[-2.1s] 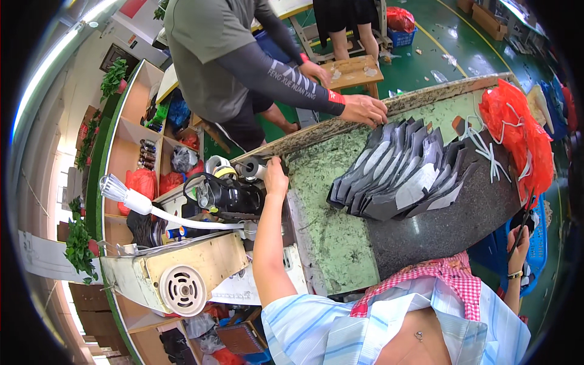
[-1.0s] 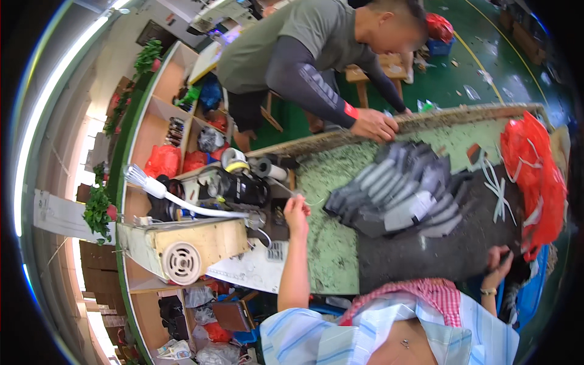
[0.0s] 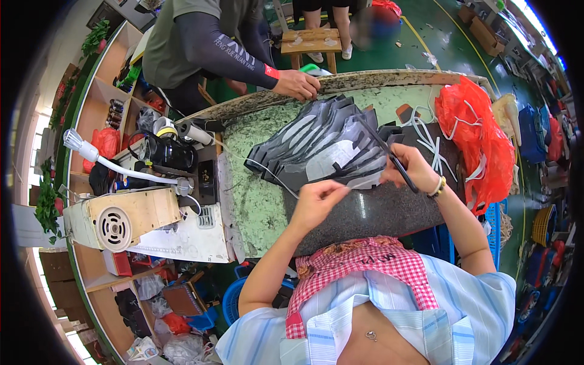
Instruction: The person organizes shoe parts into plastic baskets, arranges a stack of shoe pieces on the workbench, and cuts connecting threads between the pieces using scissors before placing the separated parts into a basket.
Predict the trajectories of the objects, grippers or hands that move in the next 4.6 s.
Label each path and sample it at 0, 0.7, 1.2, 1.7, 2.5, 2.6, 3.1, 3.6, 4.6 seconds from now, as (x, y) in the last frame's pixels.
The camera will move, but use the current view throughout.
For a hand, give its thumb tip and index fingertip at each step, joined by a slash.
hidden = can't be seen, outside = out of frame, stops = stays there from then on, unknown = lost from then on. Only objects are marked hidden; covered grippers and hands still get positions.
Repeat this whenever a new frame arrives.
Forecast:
black scissors: (388, 153) (338, 119) (323, 180) (344, 115) (323, 153) (323, 159) (353, 132) (331, 135) (345, 143)
thin white tape strand: (269, 173) (246, 160) (244, 161) (254, 146) (253, 152) (253, 153) (252, 169) (245, 165) (255, 167)
left hand: (346, 194)/(345, 190) (305, 167)/(301, 175) (285, 181)/(282, 185) (318, 160)/(315, 159) (302, 180)/(299, 178) (305, 185)/(303, 183) (327, 175)/(328, 177) (311, 170)/(304, 179) (335, 188)/(333, 191)
right hand: (383, 173)/(388, 169) (351, 129)/(356, 118) (319, 175)/(336, 201) (339, 142)/(345, 128) (336, 172)/(332, 148) (340, 174)/(336, 152) (341, 161)/(349, 147) (347, 138)/(347, 130) (337, 184)/(344, 169)

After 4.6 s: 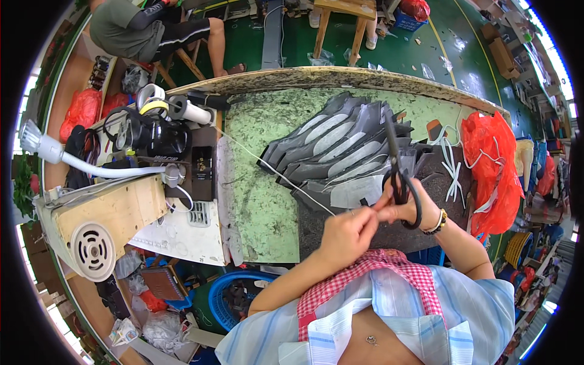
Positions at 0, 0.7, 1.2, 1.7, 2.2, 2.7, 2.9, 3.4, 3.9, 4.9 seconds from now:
black scissors: (396, 169) (380, 120) (345, 195) (369, 130) (342, 111) (337, 182) (344, 178) (349, 88) (334, 103) (360, 95)
thin white tape strand: (278, 173) (239, 158) (232, 161) (268, 141) (242, 139) (237, 139) (232, 150) (234, 128) (239, 136) (245, 116)
left hand: (375, 217)/(371, 220) (316, 165)/(304, 175) (305, 185)/(298, 189) (352, 174)/(349, 174) (316, 161)/(309, 172) (295, 162)/(289, 165) (304, 171)/(298, 174) (307, 149)/(302, 154) (308, 150)/(300, 159) (317, 138)/(310, 143)
right hand: (380, 215)/(387, 196) (380, 148)/(391, 137) (346, 196)/(354, 214) (364, 162)/(370, 144) (364, 119)/(364, 106) (339, 169)/(344, 205) (348, 168)/(353, 198) (355, 107)/(360, 97) (352, 117)/(352, 101) (358, 119)/(366, 107)

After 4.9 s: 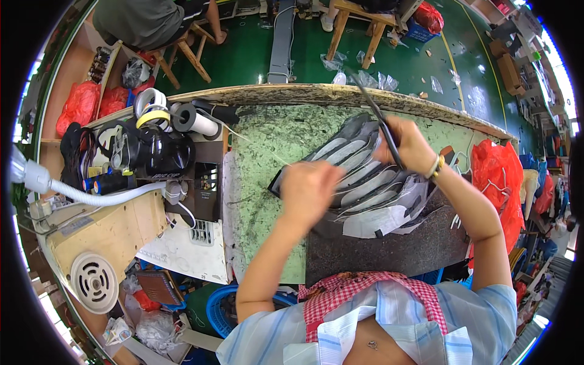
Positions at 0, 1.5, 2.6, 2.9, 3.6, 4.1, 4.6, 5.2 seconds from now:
black scissors: (383, 126) (365, 114) (344, 144) (346, 146) (427, 218) (395, 213) (371, 127) (428, 190)
thin white tape strand: (260, 147) (247, 136) (233, 152) (237, 152) (253, 175) hidden hidden hidden
large stack of gray shoe pieces: (342, 153) (342, 153) (342, 153) (342, 153) (378, 181) (311, 184) (319, 170) (314, 149)
small stack of gray shoe pieces: (370, 195) (370, 195) (370, 195) (370, 195) (386, 214) (341, 204) (347, 205) (367, 214)
black and gray shoe piece: (374, 222) (374, 222) (374, 222) (374, 222) (380, 239) (338, 220) (340, 230) (348, 254)
left hand: (335, 172)/(328, 176) (323, 148)/(316, 153) (288, 164)/(282, 169) (292, 163)/(286, 165) (350, 187)/(348, 160) (292, 186)/(287, 165) (323, 148)/(313, 131) (309, 119)/(301, 99)
right hand: (379, 153)/(387, 140) (360, 130)/(367, 119) (351, 158)/(353, 127) (351, 163)/(364, 136) (402, 228)/(413, 223) (389, 216)/(403, 211) (361, 142)/(370, 131) (413, 197)/(420, 194)

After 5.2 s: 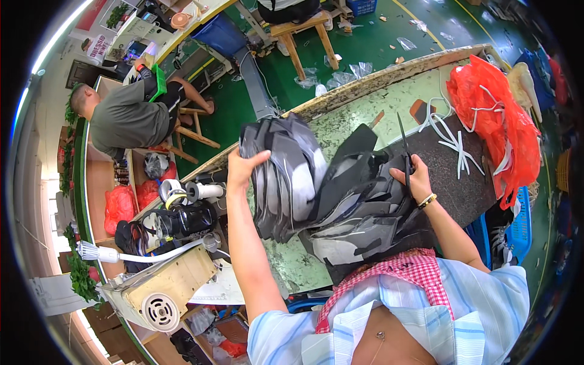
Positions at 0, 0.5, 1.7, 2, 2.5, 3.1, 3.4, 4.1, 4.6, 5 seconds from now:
black scissors: (406, 157) (421, 152) (361, 198) (394, 180) (449, 190) (418, 225) (403, 238) (431, 172) (462, 222) (448, 239)
thin white tape strand: hidden hidden hidden hidden (220, 196) (247, 234) (347, 270) (330, 239) (347, 247) (362, 265)
large stack of gray shoe pieces: (283, 175) (271, 167) stops
small stack of gray shoe pieces: (356, 205) (365, 202) (258, 209) (307, 203) (300, 205) stops
black and gray shoe piece: (351, 246) (365, 237) (332, 213) (358, 201) (406, 210) (406, 210) (406, 210) (408, 204) (418, 238) (424, 254)
left hand: (266, 157)/(257, 144) (338, 219)/(330, 203) (248, 222)/(245, 206) (284, 208)/(276, 199) (238, 192)/(230, 190) (263, 233)/(266, 237) (408, 268)/(410, 266) (391, 224)/(377, 217) (395, 231)/(398, 233) (403, 246)/(409, 247)
right hand: (392, 171)/(403, 164) (403, 159)/(414, 153) (335, 216)/(349, 202) (371, 198)/(383, 189) (440, 198)/(450, 195) (403, 240)/(410, 225) (394, 261)/(397, 247) (426, 176)/(438, 173) (448, 237)/(460, 229) (428, 254)/(438, 243)

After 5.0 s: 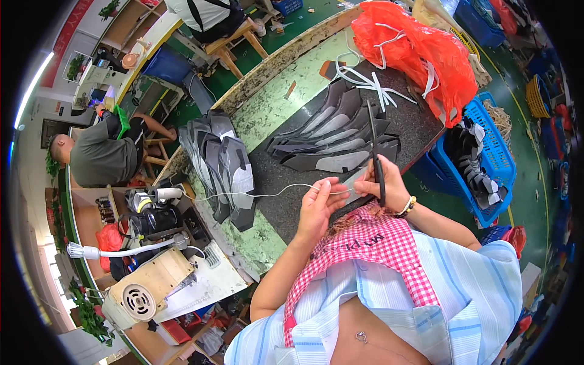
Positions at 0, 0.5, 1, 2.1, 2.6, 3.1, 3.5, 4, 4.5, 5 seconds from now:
black scissors: (377, 164) (396, 154) (368, 143) (363, 192) (381, 154) (363, 163) (351, 162) (375, 128) (361, 122) (347, 120)
thin white tape strand: (265, 195) (266, 213) (269, 209) (252, 210) (242, 177) (219, 179) (231, 184) (248, 158) (247, 171) (240, 170)
left hand: (327, 183)/(338, 185) (340, 194)/(341, 202) (336, 189)/(332, 198) (333, 201)/(331, 203) (321, 165)/(315, 167) (296, 157)/(285, 160) (313, 161)/(309, 166) (320, 143)/(316, 144) (314, 160)/(309, 162) (313, 155)/(304, 160)
right hand: (358, 184)/(369, 172) (380, 162)/(390, 155) (371, 154)/(377, 142) (356, 204)/(361, 198) (371, 161)/(379, 153) (355, 163)/(367, 183) (349, 173)/(360, 178) (362, 137)/(372, 129) (357, 135)/(365, 123) (357, 128)/(359, 118)

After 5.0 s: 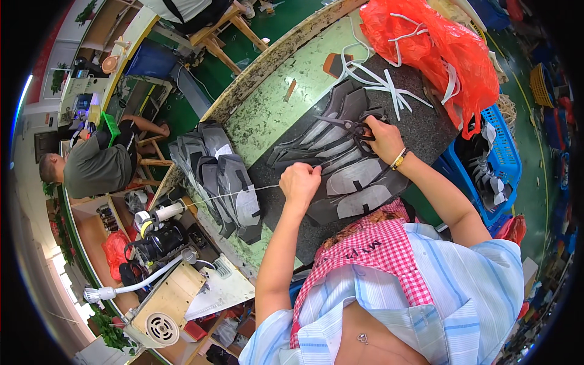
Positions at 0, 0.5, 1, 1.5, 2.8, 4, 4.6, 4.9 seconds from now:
black scissors: (356, 128) (346, 178) (368, 164) (380, 154) (351, 161) (368, 169) (338, 162) (318, 164)
thin white tape strand: (242, 192) (228, 194) (243, 211) (236, 192) (258, 212) (220, 205) stops
left hand: (320, 168)/(310, 172) (303, 172)/(295, 178) (331, 184)/(314, 184) (311, 175)/(302, 169) (307, 156)/(330, 152) (294, 166)/(285, 172) (284, 160)/(280, 162) (287, 160)/(283, 162)
right hand: (367, 137)/(370, 126) (347, 174)/(367, 197) (368, 162)/(378, 182) (375, 166)/(388, 169) (345, 197)/(347, 165) (352, 167)/(368, 173) (340, 157)/(359, 183) (317, 161)/(342, 175)

